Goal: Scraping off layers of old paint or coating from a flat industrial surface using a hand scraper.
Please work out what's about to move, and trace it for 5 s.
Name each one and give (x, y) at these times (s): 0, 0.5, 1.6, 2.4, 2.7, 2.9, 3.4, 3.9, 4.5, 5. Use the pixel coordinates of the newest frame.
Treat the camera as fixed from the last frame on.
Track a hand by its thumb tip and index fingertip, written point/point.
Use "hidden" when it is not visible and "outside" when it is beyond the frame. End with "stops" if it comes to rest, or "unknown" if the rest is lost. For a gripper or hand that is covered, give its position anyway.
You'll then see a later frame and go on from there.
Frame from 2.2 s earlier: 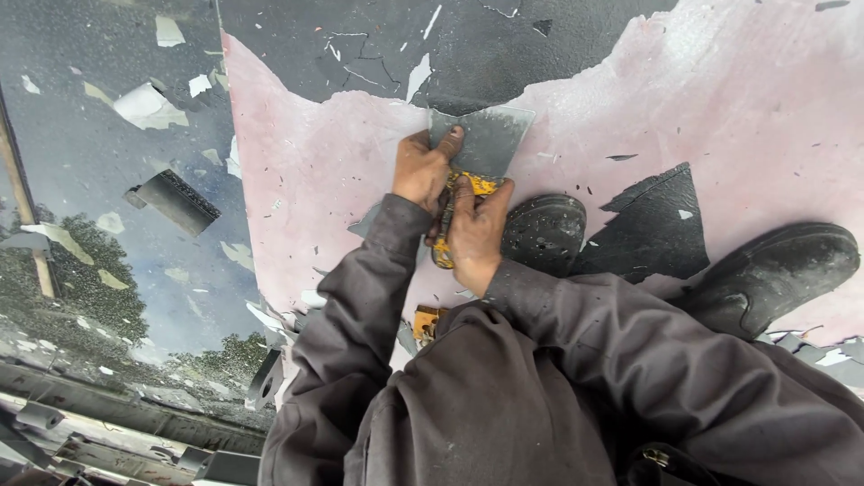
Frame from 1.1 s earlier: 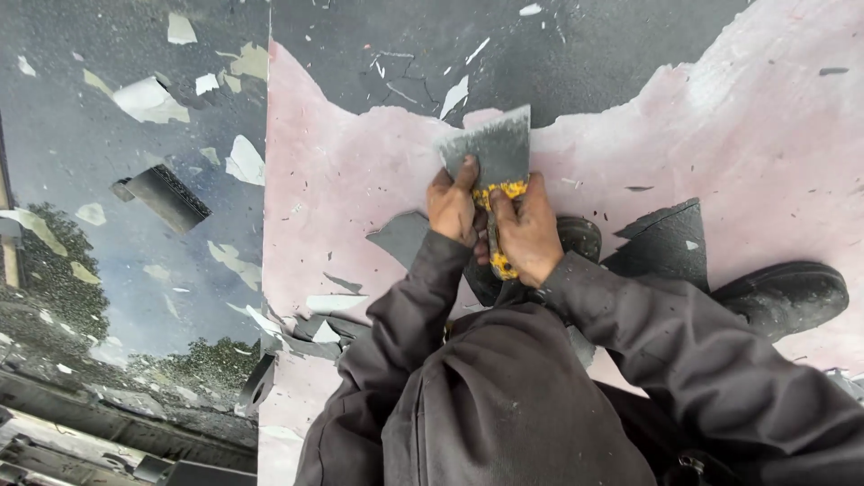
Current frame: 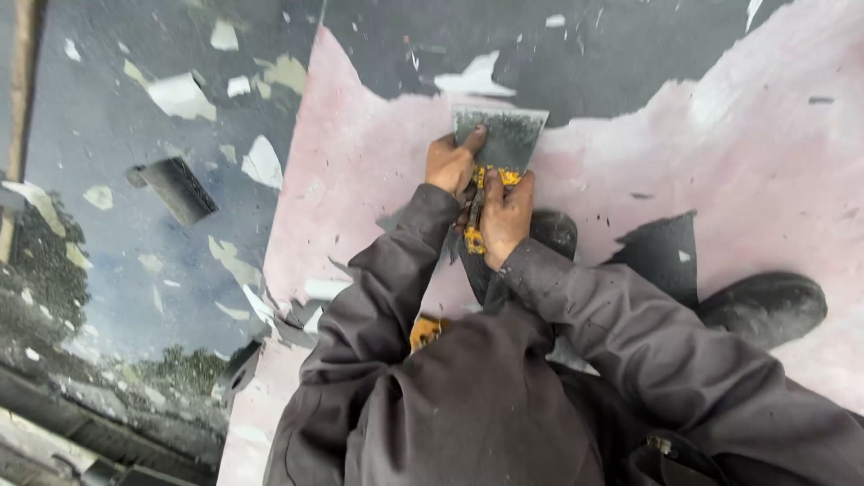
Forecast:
wide metal scraper with yellow handle: (494, 162) (496, 143) (510, 166) (614, 193) (559, 191) (557, 183) (552, 172) (565, 159) (552, 154) (539, 138)
left hand: (478, 127)/(477, 138) (469, 118)/(477, 138) (508, 117)/(506, 121) (623, 137)/(617, 141) (543, 148)/(549, 145) (544, 136)/(545, 143) (548, 128)/(545, 137) (553, 143)/(544, 147) (536, 113)/(534, 119) (540, 89)/(538, 91)
right hand: (490, 166)/(499, 167) (487, 154)/(496, 155) (505, 171)/(500, 178) (629, 192)/(624, 182) (561, 199)/(561, 196) (553, 190)/(551, 195) (558, 168)/(557, 178) (569, 154)/(572, 161) (548, 161)/(549, 167) (542, 133)/(541, 142)

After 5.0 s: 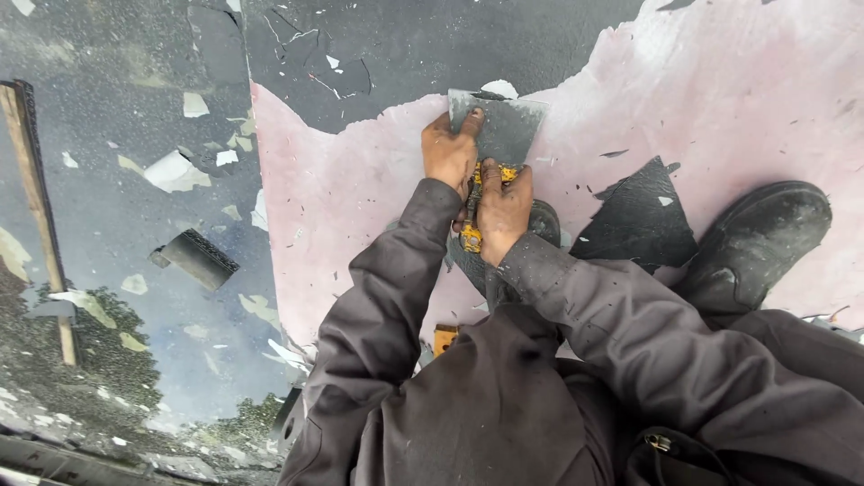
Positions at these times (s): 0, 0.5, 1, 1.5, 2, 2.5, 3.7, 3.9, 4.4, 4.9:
wide metal scraper with yellow handle: (494, 154) (508, 156) (522, 162) (557, 156) (571, 156) (556, 156) (559, 147) (561, 142) (572, 44) (554, 162)
left hand: (482, 108)/(483, 109) (481, 110)/(483, 111) (497, 126)/(497, 129) (532, 109)/(536, 116) (543, 123)/(549, 127) (543, 117)/(542, 125) (532, 110)/(529, 131) (532, 100)/(532, 112) (543, 26)/(530, 50) (536, 144)/(533, 141)
right hand: (492, 151)/(497, 158) (501, 159)/(511, 166) (524, 163)/(535, 169) (567, 150)/(567, 148) (573, 163)/(588, 152) (564, 159)/(584, 147) (566, 146)/(581, 133) (560, 148)/(578, 137) (578, 55)/(593, 54) (569, 160)/(579, 152)

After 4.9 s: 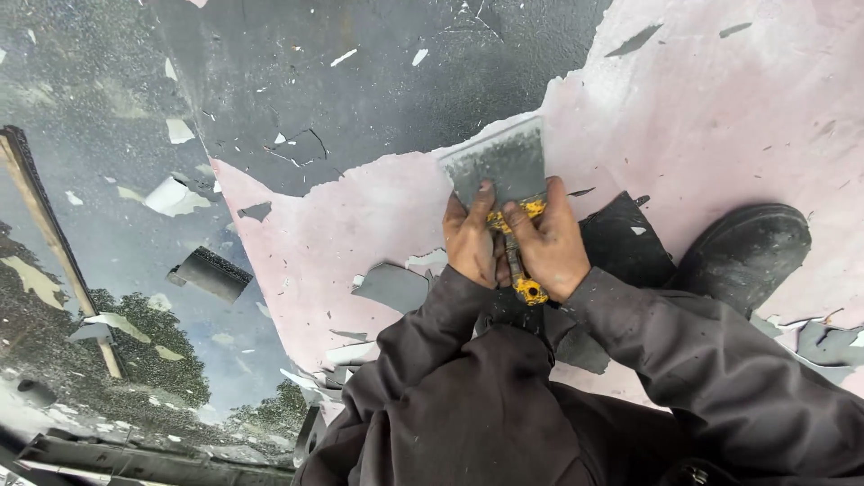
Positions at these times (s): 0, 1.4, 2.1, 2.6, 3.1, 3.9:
wide metal scraper with yellow handle: (508, 196) (553, 172) (591, 159) (602, 149) (485, 149) (539, 117)
left hand: (488, 179)/(489, 173) (529, 158)/(524, 168) (556, 154)/(569, 153) (564, 141)/(568, 161) (454, 150)/(480, 147) (505, 119)/(511, 127)
right hand: (517, 196)/(530, 185) (558, 179)/(571, 169) (589, 179)/(606, 158) (608, 145)/(624, 136) (495, 156)/(513, 136) (543, 131)/(555, 117)

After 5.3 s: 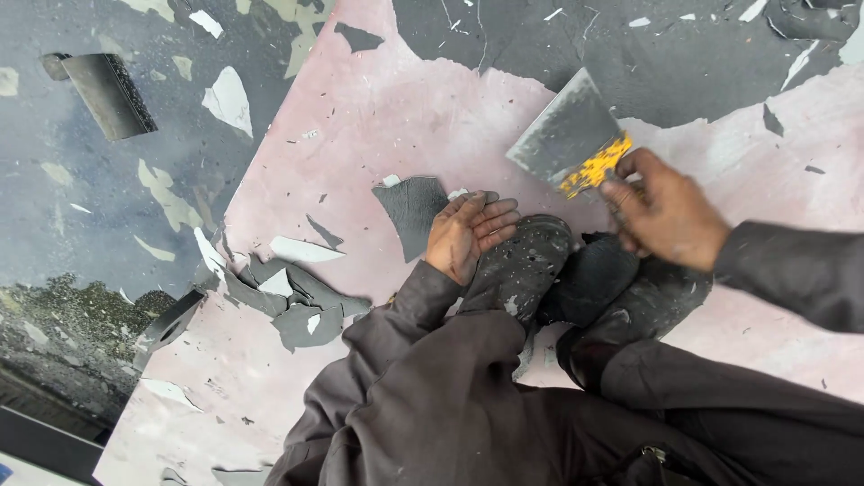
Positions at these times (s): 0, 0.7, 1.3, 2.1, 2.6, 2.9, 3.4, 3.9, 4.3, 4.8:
wide metal scraper with yellow handle: (589, 154) (616, 197) (583, 185) (581, 191) (575, 176) (578, 144) (590, 180) (576, 102) (594, 167) (583, 144)
left hand: (474, 196)/(489, 197) (400, 254)/(407, 257) (579, 162)/(568, 185) (586, 167)/(584, 175) (556, 131)/(566, 139) (564, 95)/(570, 106) (563, 132)/(573, 132) (549, 62)/(556, 84) (560, 133)/(570, 128) (555, 95)/(568, 97)
right hand: (604, 191)/(615, 188) (622, 220)/(609, 222) (593, 197)/(579, 219) (596, 194)/(584, 193) (584, 182)/(582, 173) (583, 151)/(591, 135) (602, 180)/(605, 160) (589, 105)/(597, 85) (601, 165)/(604, 145) (590, 127)/(599, 103)

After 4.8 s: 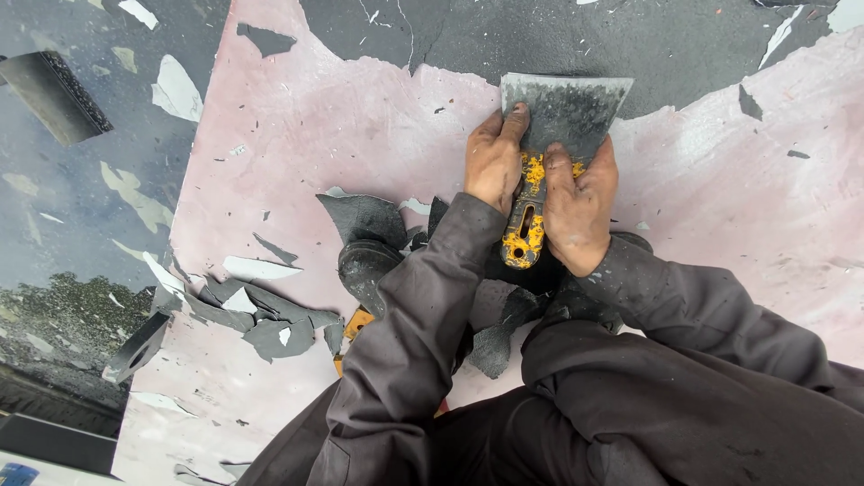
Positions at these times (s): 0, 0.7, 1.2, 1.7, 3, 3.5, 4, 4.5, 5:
wide metal scraper with yellow handle: (551, 154) (528, 175) (503, 172) (498, 164) (536, 118) (489, 153) (480, 158) (593, 110) (498, 172)
left hand: (516, 97)/(532, 96) (485, 153)/(502, 145) (458, 166)/(465, 159) (468, 155)/(464, 151) (507, 115)/(510, 98) (457, 120)/(456, 118) (450, 135)/(453, 137) (566, 70)/(564, 86) (474, 142)/(459, 152)
right hand: (555, 140)/(564, 109) (537, 168)/(533, 144) (515, 211)/(504, 200) (508, 207)/(496, 200) (546, 147)/(534, 157) (503, 183)/(495, 199) (494, 195)/(487, 212) (590, 134)/(574, 166) (513, 200)/(499, 225)

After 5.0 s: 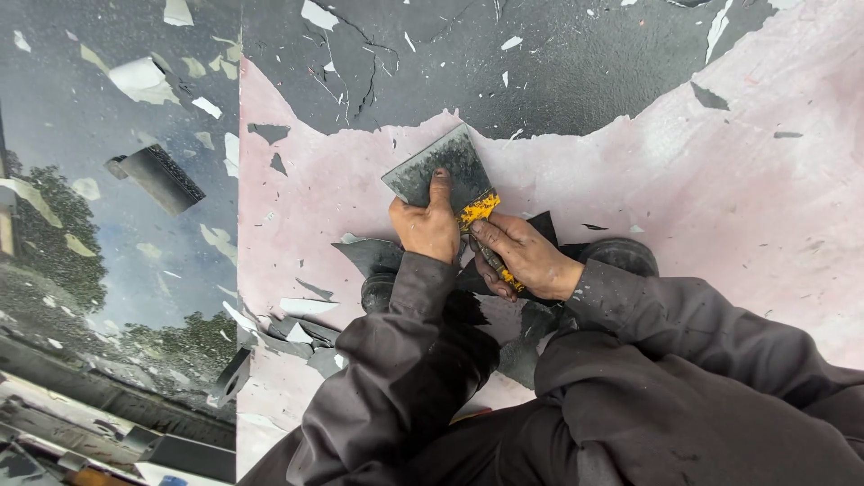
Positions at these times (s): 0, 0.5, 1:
wide metal scraper with yellow handle: (467, 197) (576, 128) (861, 161)
left hand: (441, 174)/(435, 182) (558, 99)/(557, 105) (676, 174)/(671, 171)
right hand: (479, 225)/(474, 248) (576, 170)/(563, 192) outside/(816, 201)

